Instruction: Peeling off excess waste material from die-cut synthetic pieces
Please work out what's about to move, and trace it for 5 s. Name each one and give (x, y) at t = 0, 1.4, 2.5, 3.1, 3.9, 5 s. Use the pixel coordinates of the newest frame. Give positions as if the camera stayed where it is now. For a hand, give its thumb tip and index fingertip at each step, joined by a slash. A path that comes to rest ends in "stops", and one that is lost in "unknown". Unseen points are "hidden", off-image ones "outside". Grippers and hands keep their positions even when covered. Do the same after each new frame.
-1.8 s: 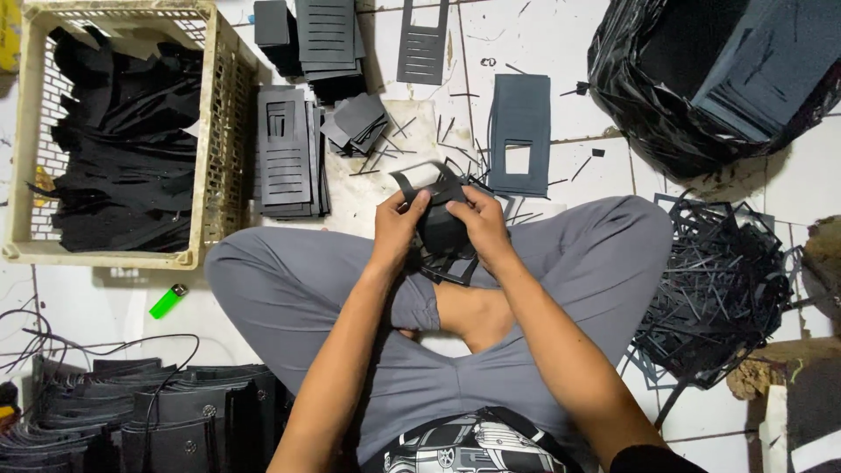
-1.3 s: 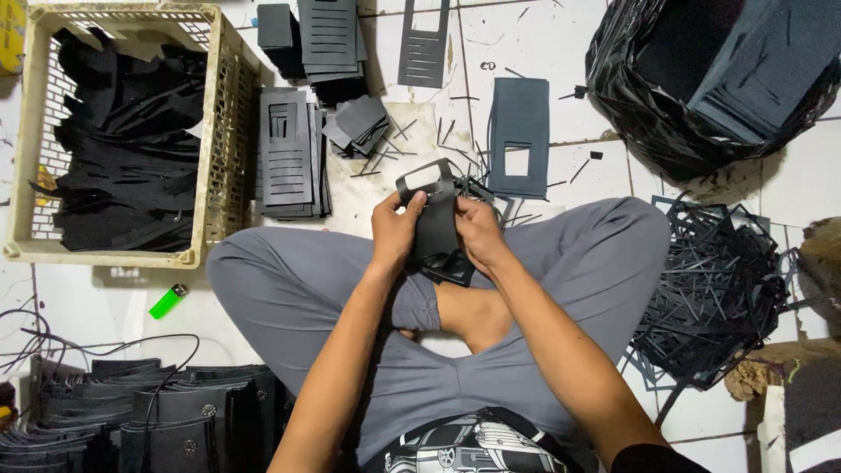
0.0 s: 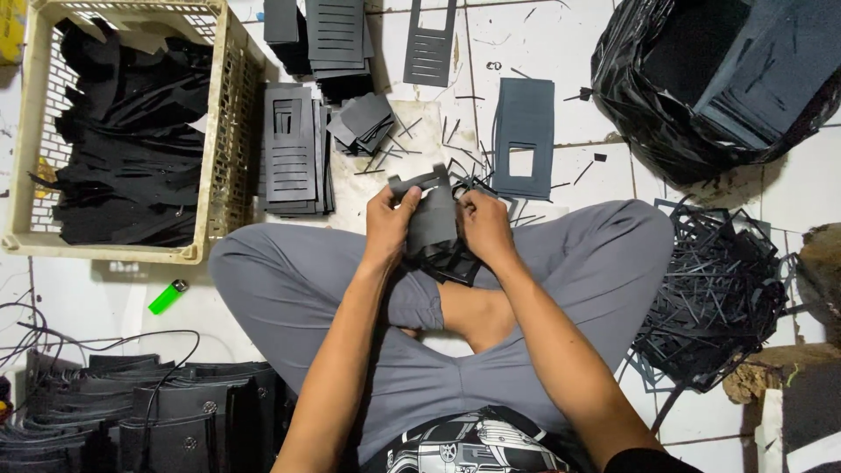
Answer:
black die-cut panel with window and slots: (431, 213) (442, 207) (426, 176) (433, 194) (433, 191) (441, 192)
left hand: (417, 188)/(415, 191) (431, 192)/(427, 194) (424, 183)/(419, 184) (448, 204)/(442, 202) (429, 187)/(429, 200) (437, 194)/(432, 201)
right hand: (466, 211)/(461, 208) (458, 204)/(450, 189) (470, 193)/(455, 186) (456, 208)/(456, 209) (450, 203)/(446, 207) (449, 200)/(451, 197)

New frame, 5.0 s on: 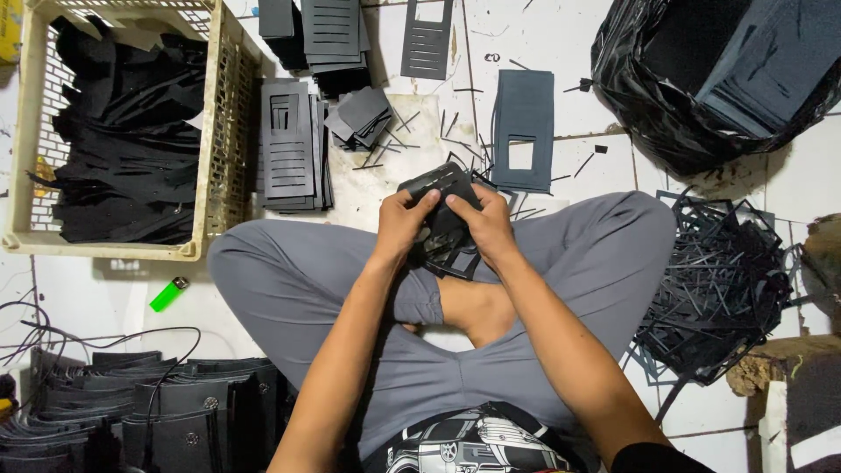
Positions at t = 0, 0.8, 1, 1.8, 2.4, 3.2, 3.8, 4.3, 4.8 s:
right hand: (448, 200)/(450, 197) (480, 193)/(455, 183) (454, 206)/(445, 196) (444, 202)/(444, 199) (464, 202)/(458, 205) (453, 202)/(452, 196) stops

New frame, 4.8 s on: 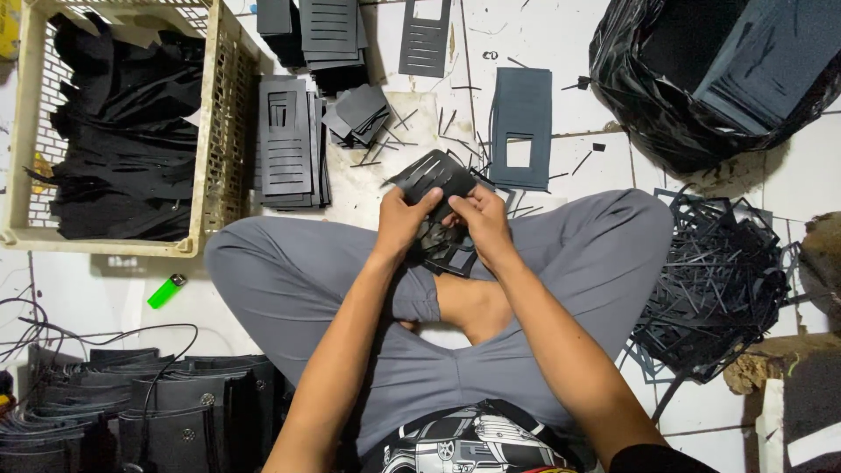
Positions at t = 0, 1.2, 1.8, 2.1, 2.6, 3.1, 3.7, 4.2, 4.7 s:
black die-cut panel with window and slots: (435, 180) (436, 182) (428, 185) (427, 181) (430, 183) (442, 203) (443, 193) (454, 193) (369, 145)
left hand: (438, 193)/(425, 189) (445, 199)/(437, 201) (436, 193)/(434, 194) (434, 189)/(431, 195) (435, 195)/(436, 201) (447, 219)/(442, 212) (420, 198)/(416, 169) (417, 195)/(422, 171) (312, 162)/(309, 124)
right hand: (453, 199)/(453, 195) (453, 196)/(451, 193) (458, 196)/(451, 183) (461, 195)/(450, 183) (458, 204)/(449, 201) (487, 171)/(458, 179) (470, 200)/(468, 178) (466, 212)/(469, 157) (384, 161)/(381, 112)

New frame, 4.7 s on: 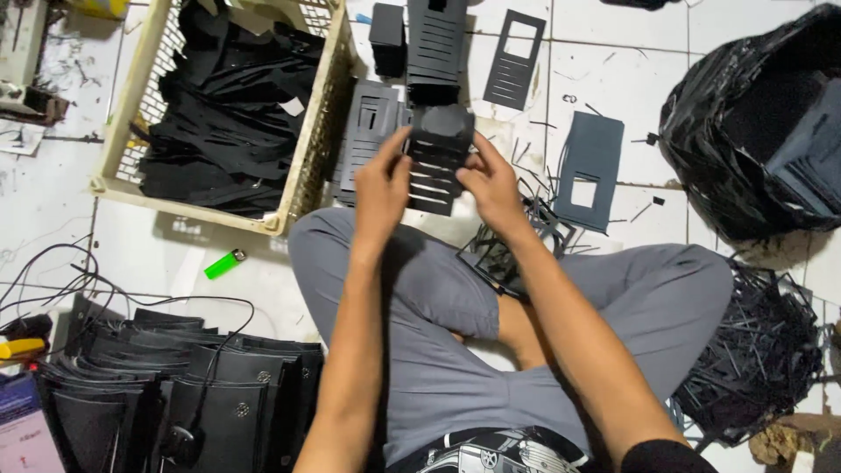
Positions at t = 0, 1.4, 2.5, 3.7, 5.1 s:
black die-cut panel with window and slots: (436, 158) (440, 40) stops
dark die-cut panel with blue-grey backing: (589, 171) (589, 171) (598, 205) (527, 238) (500, 196)
left hand: (404, 165)/(410, 130) (518, 213)/(526, 207) (518, 189)/(519, 172) (514, 186)/(520, 192) (493, 185)/(492, 189)
right hand: (461, 175)/(468, 129) (577, 224)/(574, 211) (617, 187)/(617, 175) (548, 205)/(541, 203) (519, 217)/(510, 229)

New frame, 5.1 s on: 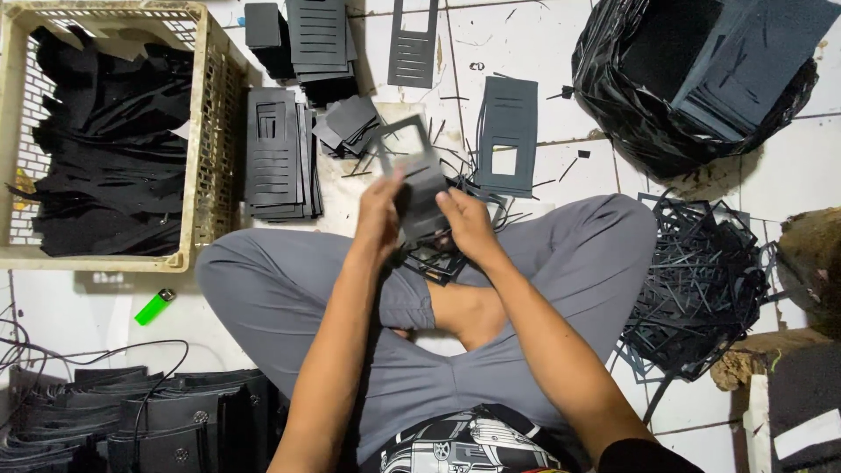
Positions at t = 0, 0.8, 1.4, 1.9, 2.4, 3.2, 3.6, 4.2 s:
dark die-cut panel with blue-grey backing: (415, 181) (339, 145) (435, 181) (430, 195) (429, 182) (428, 186) (433, 191) (428, 197)
left hand: (398, 173)/(403, 176) (341, 162)/(351, 162) (415, 178)/(429, 192) (409, 183)/(421, 191) (409, 178)/(422, 181) (428, 193)/(424, 196) (436, 194)/(430, 197) (423, 194)/(423, 201)
right hand: (442, 198)/(436, 211) (423, 253)/(418, 242) (456, 194)/(479, 156) (442, 189)/(439, 190) (457, 187)/(449, 188) (444, 195)/(441, 199) (441, 204)/(446, 210) (434, 204)/(444, 212)

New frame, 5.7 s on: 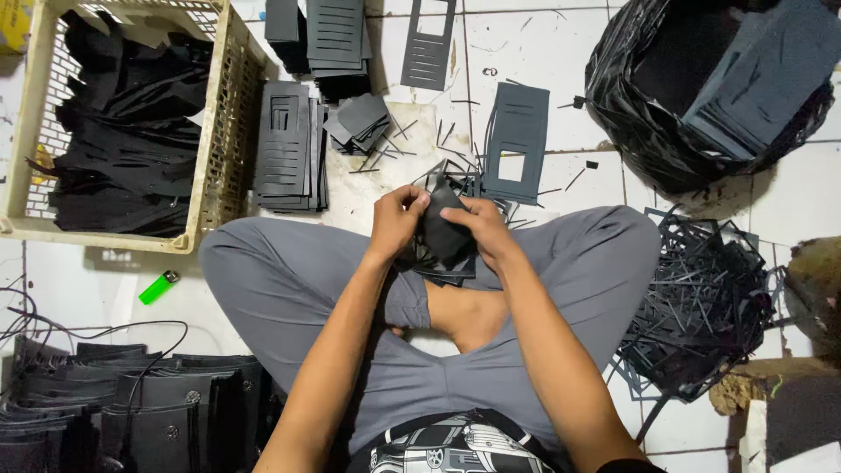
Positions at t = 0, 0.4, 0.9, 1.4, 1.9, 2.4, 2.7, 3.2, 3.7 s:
dark die-cut panel with blue-grey backing: (444, 217) (448, 210) (444, 196) (445, 195) (441, 200) (439, 203) (442, 210) (445, 209) (436, 188)
left hand: (427, 199)/(427, 202) (429, 202)/(430, 203) (431, 203)/(434, 206) (433, 196)/(436, 198) (431, 193)/(433, 197) (435, 197)/(437, 204) (434, 198)/(438, 206) (435, 200)/(440, 204) (413, 182)/(416, 178)
right hand: (440, 213)/(440, 207) (444, 208)/(453, 203) (434, 210)/(450, 203) (447, 207)/(454, 200) (450, 201)/(452, 184) (449, 205)/(448, 199) (451, 201)/(450, 196) (454, 202)/(451, 198) (485, 191)/(467, 193)

